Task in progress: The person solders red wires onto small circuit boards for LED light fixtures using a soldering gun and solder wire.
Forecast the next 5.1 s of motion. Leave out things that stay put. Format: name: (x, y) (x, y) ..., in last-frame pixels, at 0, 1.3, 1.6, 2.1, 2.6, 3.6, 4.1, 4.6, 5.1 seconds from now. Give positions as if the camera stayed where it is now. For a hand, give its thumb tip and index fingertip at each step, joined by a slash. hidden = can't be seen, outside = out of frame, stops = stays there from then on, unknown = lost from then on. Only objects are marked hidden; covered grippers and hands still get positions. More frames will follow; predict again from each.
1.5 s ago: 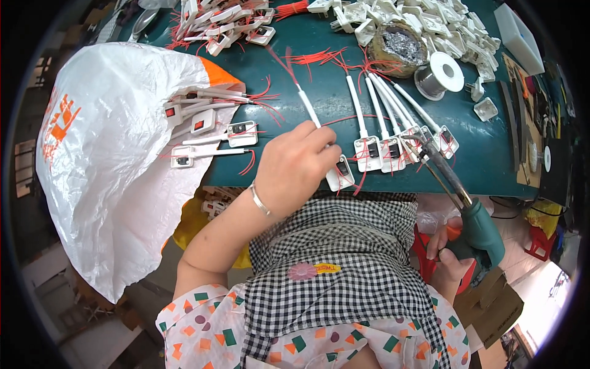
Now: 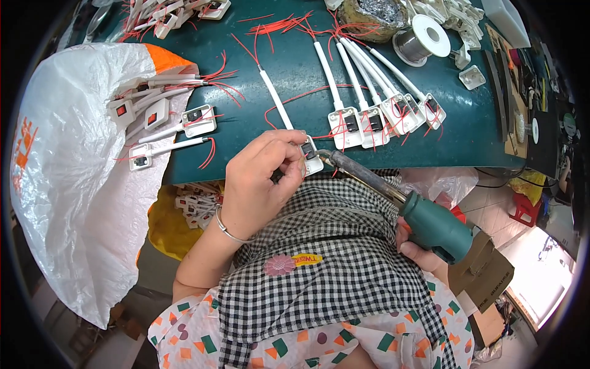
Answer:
green soldering gun: (422, 214) (423, 210) (423, 212) (433, 205) (427, 206) (429, 204) (444, 200) (443, 203) (438, 202)
short red wire: hidden hidden hidden hidden hidden hidden hidden (274, 32) (288, 99)
left hand: (297, 159)/(297, 160) (298, 159)/(295, 159) (297, 161)/(295, 161) (299, 159)/(294, 159) (299, 160)/(295, 158) (297, 160)/(295, 158) (298, 164)/(293, 156) (263, 41)/(265, 36) (279, 101)/(278, 88)
right hand: (393, 247)/(399, 240) (395, 242)/(399, 234) (392, 243)/(396, 235) (404, 245)/(406, 208) (402, 241)/(403, 225) (401, 248)/(400, 206) (416, 242)/(413, 200) (414, 242)/(415, 201) (411, 245)/(412, 201)

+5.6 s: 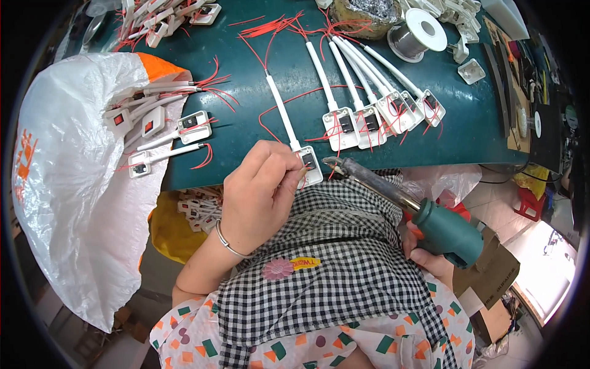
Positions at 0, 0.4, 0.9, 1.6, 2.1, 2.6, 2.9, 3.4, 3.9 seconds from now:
green soldering gun: (434, 221) (425, 223) (424, 222) (420, 225) (426, 222) (441, 217) (442, 216) (456, 207) (495, 209)
white switch housing with tube and red wires: (308, 166) (312, 164) (311, 163) (312, 163) (311, 163) (312, 164) (311, 163) (305, 166) (366, 135)
left hand: (300, 168)/(298, 168) (302, 174)/(298, 171) (303, 172)/(298, 171) (302, 173)/(299, 173) (304, 170)/(299, 171) (304, 171)/(299, 172) (302, 172)/(299, 172) (310, 184)/(308, 147) (368, 158)/(376, 111)
right hand: (409, 253)/(410, 234) (397, 254)/(404, 246) (396, 253)/(403, 243) (395, 252)/(401, 237) (398, 252)/(405, 239) (411, 250)/(410, 222) (411, 254)/(412, 218) (424, 250)/(425, 205) (457, 245)/(464, 198)

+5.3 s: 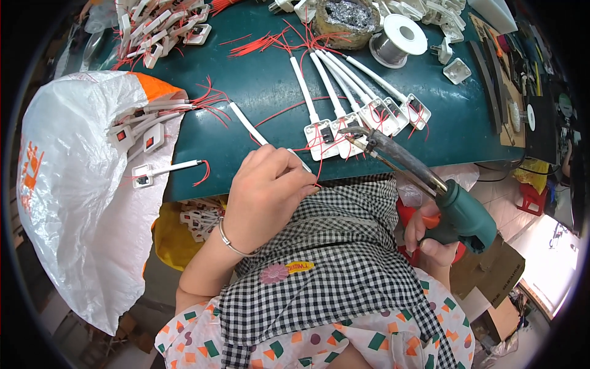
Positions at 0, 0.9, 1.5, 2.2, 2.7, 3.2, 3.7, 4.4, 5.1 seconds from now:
green soldering gun: (456, 203) (414, 217) (409, 211) (409, 216) (416, 212) (406, 210) (420, 202) (439, 191) (433, 194)
white switch housing with tube and red wires: (297, 166) (281, 165) (283, 165) (283, 166) (283, 165) (283, 166) (283, 165) (277, 170) (277, 170)
left hand: (307, 187)/(310, 180) (278, 172)/(272, 170) (275, 169)/(270, 168) (275, 169)/(271, 168) (275, 169)/(271, 167) (274, 169)/(271, 167) (275, 169)/(272, 168) (262, 62)/(257, 59) (243, 69)/(234, 69)
right hand: (424, 249)/(420, 201) (386, 254)/(393, 242) (384, 252)/(386, 222) (380, 248)/(387, 222) (384, 246)/(388, 227) (380, 247)/(384, 224) (387, 246)/(390, 204) (408, 236)/(407, 191) (403, 237)/(403, 196)

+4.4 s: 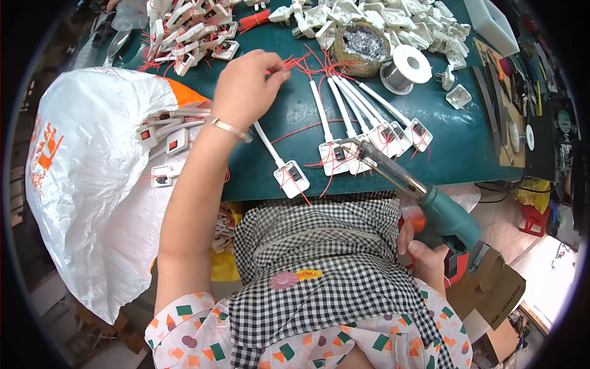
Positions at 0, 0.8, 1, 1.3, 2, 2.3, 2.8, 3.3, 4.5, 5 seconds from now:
green soldering gun: (439, 207) (434, 209) (441, 216) (440, 222) (428, 231) (417, 232) (409, 228) (402, 236) (413, 230) (424, 222)
short red wire: hidden (270, 79) (308, 136) (306, 171) (293, 186) stops
left hand: (287, 80)/(282, 77) (268, 85)/(260, 83) (296, 143)/(302, 133) (298, 170)/(293, 170) (289, 193)/(286, 189) (289, 186)/(285, 184) stops
right hand: (409, 247)/(410, 205) (404, 249)/(405, 211) (409, 254)/(411, 217) (410, 261)/(410, 222) (402, 266)/(402, 238) (389, 265)/(394, 255) (381, 263)/(386, 254) (377, 265)/(384, 241) (385, 260)/(391, 250) (391, 261)/(393, 234)

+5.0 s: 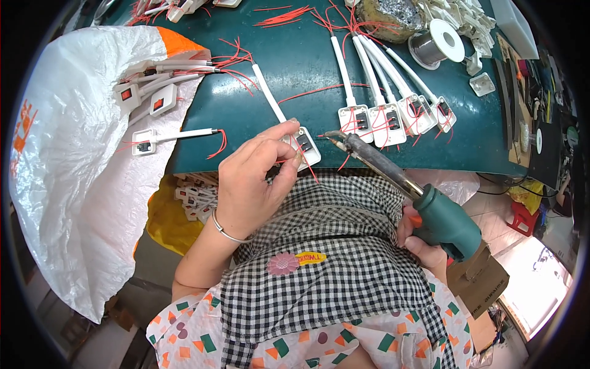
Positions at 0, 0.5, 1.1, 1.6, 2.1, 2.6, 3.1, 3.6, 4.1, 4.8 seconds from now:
green soldering gun: (436, 208) (471, 209) (499, 208) (492, 203) (485, 211) (469, 215) (425, 211) (424, 210) (418, 207) (413, 208)
white switch housing with tube and red wires: (304, 148) (319, 161) (399, 104) stops
white switch housing with tube and red wires: (145, 142) (145, 142) (145, 142) (237, 173) (311, 141) (310, 140) (314, 138) stops
left hand: (293, 156)/(288, 155) (321, 172)/(325, 133) (277, 114)/(279, 86) (213, 129)/(220, 114) (296, 106)/(278, 95) (322, 170)/(323, 162) (305, 138)/(305, 137) (303, 147)/(304, 144) (301, 140)/(303, 137) unknown
right hand: (399, 247)/(402, 217) (429, 246)/(435, 200) (459, 241)/(474, 197) (450, 241)/(460, 192) (442, 247)/(450, 199) (428, 254)/(436, 207) (393, 244)/(400, 236) (392, 244)/(399, 233) (389, 242)/(397, 224) (387, 240)/(394, 212)

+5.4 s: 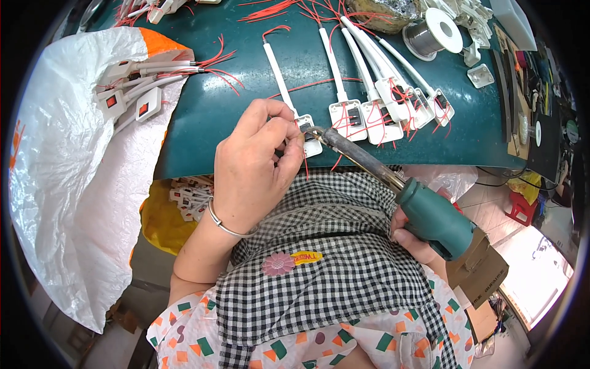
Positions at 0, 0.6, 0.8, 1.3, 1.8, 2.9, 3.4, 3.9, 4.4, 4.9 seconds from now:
green soldering gun: (419, 203) (433, 201) (433, 201) (431, 201) (440, 198) (443, 202) (422, 210) (423, 209) (422, 207) (417, 208)
short red wire: hidden hidden hidden hidden hidden (303, 98) (300, 140) stops
right hand: (386, 239)/(393, 219) (395, 240)/(401, 195) (395, 242)/(399, 197) (393, 240)/(398, 198) (404, 237)/(407, 192) (407, 241)/(411, 197) (390, 242)/(396, 233) (389, 242)/(396, 233) (389, 239)/(395, 229) (386, 243)/(393, 223)

